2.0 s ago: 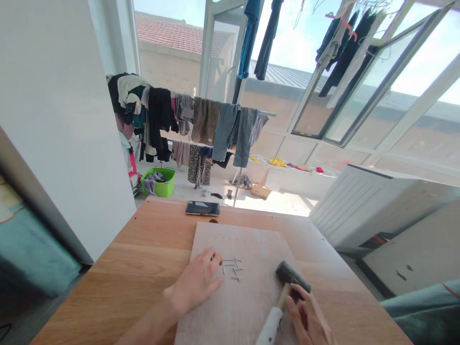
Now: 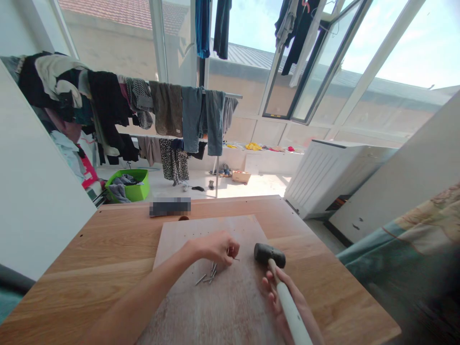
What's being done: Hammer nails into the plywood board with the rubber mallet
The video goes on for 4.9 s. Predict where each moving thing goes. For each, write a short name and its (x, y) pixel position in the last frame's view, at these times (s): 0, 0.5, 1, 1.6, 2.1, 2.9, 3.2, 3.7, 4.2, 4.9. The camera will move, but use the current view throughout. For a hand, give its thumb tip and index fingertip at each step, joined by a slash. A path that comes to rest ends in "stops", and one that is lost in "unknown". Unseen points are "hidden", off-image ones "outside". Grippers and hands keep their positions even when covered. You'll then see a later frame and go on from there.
rubber mallet: (280, 287) (270, 249) (267, 248) (272, 252) (272, 254) (270, 255) (269, 256) (268, 256) (268, 258) (273, 255)
metal nail: (234, 259) (238, 246) (243, 225) stops
left hand: (226, 263)/(231, 263) (233, 253)/(241, 251) (243, 230)/(245, 229) stops
right hand: (274, 266)/(269, 273) (257, 227)/(261, 224) (255, 225)/(254, 227) (260, 225)/(257, 229) (258, 227)/(258, 232) (256, 228)/(255, 233) (253, 229)/(254, 234) (253, 229)/(254, 234) (253, 230)/(255, 233) (261, 226)/(259, 230)

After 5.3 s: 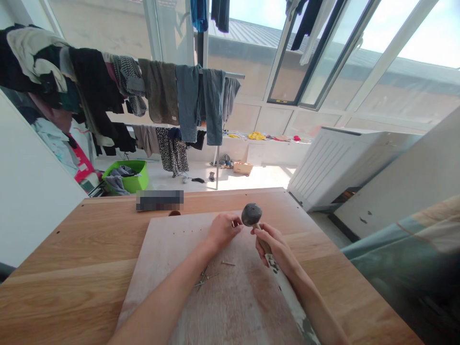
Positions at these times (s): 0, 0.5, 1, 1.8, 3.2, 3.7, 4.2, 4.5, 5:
rubber mallet: (272, 263) (270, 263) (272, 262) (266, 262) (253, 261) (257, 261) (256, 263) (255, 263) (251, 266)
metal nail: (239, 226) (239, 226) (239, 226) (236, 235) stops
metal nail: (228, 264) (228, 264) (228, 264) (234, 264) (230, 227) stops
left hand: (240, 227)/(243, 228) (240, 227)/(243, 228) (241, 228)/(242, 228) (228, 268)/(228, 268) (227, 231)/(232, 230) (229, 228)/(231, 228) (231, 226)/(231, 226) (230, 226)/(232, 228) (228, 227)/(229, 230)
right hand: (255, 229)/(253, 233) (254, 229)/(253, 234) (256, 226)/(256, 231) (253, 229)/(254, 234) (243, 223)/(242, 226) (248, 225)/(244, 227) (246, 227)/(244, 229) (244, 227)/(242, 231) (237, 231)/(237, 234)

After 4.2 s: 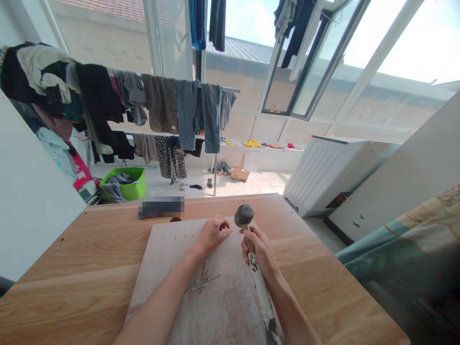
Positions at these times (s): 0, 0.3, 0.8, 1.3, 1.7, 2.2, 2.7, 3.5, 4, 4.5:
rubber mallet: (254, 264) (253, 263) (249, 267) (249, 267) (248, 267) (253, 264) (249, 264) (250, 264) (248, 266) (244, 267)
metal nail: hidden hidden hidden hidden hidden (205, 268) (205, 268) (215, 243) (218, 228) (219, 229)
left hand: (230, 231)/(230, 231) (229, 231)/(231, 232) (227, 232)/(228, 234) (226, 232)/(227, 235) (227, 232)/(228, 235) (214, 242)/(218, 238) (201, 274)/(203, 272) (209, 254)/(214, 253) (218, 231)/(223, 229) (216, 231)/(223, 229)
right hand: (244, 230)/(242, 233) (242, 230)/(240, 234) (236, 234)/(236, 238) (235, 235)/(234, 239) (235, 234)/(235, 238) (243, 230)/(243, 234) (239, 232)/(241, 237) (240, 230)/(241, 235) (237, 232)/(238, 237) (233, 232)/(232, 235)

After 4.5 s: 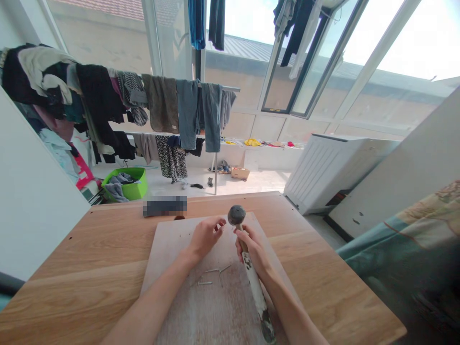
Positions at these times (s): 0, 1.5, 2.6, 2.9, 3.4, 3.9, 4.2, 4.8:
rubber mallet: (247, 262) (246, 268) (264, 296) (268, 292) (270, 293) (268, 293) (251, 283) (231, 268)
metal nail: (222, 226) (220, 230) (211, 225) stops
left hand: (219, 229)/(226, 226) (220, 231)/(226, 223) (211, 229)/(214, 222) (211, 228)/(215, 225) (212, 229)/(217, 227) (214, 232)/(218, 230) (213, 232)/(217, 223) (211, 232)/(217, 213)
right hand: (236, 229)/(235, 232) (231, 235)/(230, 237) (249, 279)/(250, 278) (254, 283)/(255, 272) (253, 287)/(253, 284) (251, 288)/(252, 286) (237, 262)/(241, 270) (216, 243)/(219, 244)

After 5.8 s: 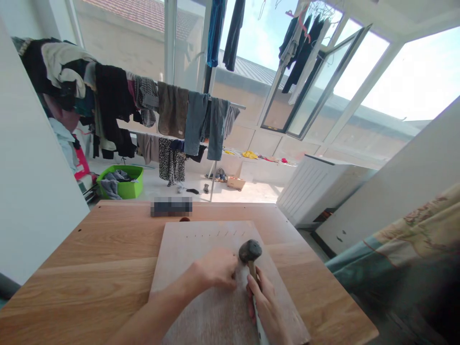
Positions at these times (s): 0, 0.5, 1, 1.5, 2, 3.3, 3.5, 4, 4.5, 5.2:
rubber mallet: (255, 292) (255, 292) (254, 290) (254, 290) (230, 263) (236, 264) (243, 263) (241, 262) (239, 264) (227, 266)
metal nail: (234, 273) (214, 235) (210, 233) (211, 233) (210, 232) (218, 233) stops
metal nail: (224, 279) (224, 279) (224, 279) (224, 279) (224, 279) (224, 279) (224, 279) (214, 260) (201, 229) (203, 232)
left hand: (233, 282)/(230, 278) (209, 244)/(214, 245) (206, 236)/(209, 239) (208, 239)/(211, 234) (207, 236)/(211, 236) (210, 242)/(208, 231) (210, 263)/(215, 255) (207, 265)/(209, 262) (193, 235)/(197, 236) (202, 236)/(203, 235)
right hand: (247, 273)/(245, 278) (246, 272)/(244, 279) (246, 274)/(244, 277) (245, 270)/(244, 275) (226, 240)/(222, 242) (235, 240)/(229, 236) (243, 238)/(237, 232) (242, 239)/(235, 236) (240, 239)/(233, 236) (224, 242)/(217, 242)

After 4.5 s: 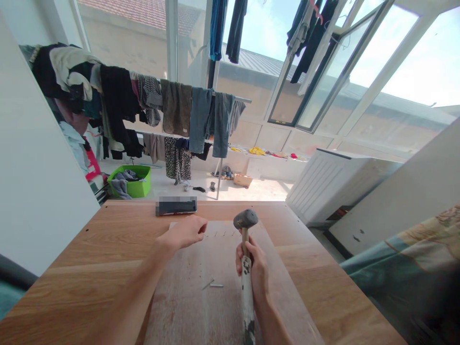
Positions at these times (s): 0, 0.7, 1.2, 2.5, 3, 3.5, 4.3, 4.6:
rubber mallet: (247, 267) (233, 269) (226, 274) (235, 269) (235, 266) (231, 265) (230, 267) (255, 278)
metal nail: (208, 285) (208, 285) (208, 285) (213, 279) (198, 228) (197, 231) (194, 230) (192, 229)
left hand: (198, 235)/(201, 236) (207, 237)/(208, 235) (204, 237)/(207, 238) (211, 292)/(214, 282) (198, 236)/(201, 236) (198, 236)/(200, 237) (198, 245)/(204, 240) (214, 301)/(220, 298)
right hand: (247, 241)/(239, 238) (230, 244)/(223, 244) (220, 248)/(213, 251) (232, 244)/(224, 239) (232, 244)/(224, 242) (228, 244)/(222, 245) (225, 244)/(219, 250) (249, 257)/(242, 258)

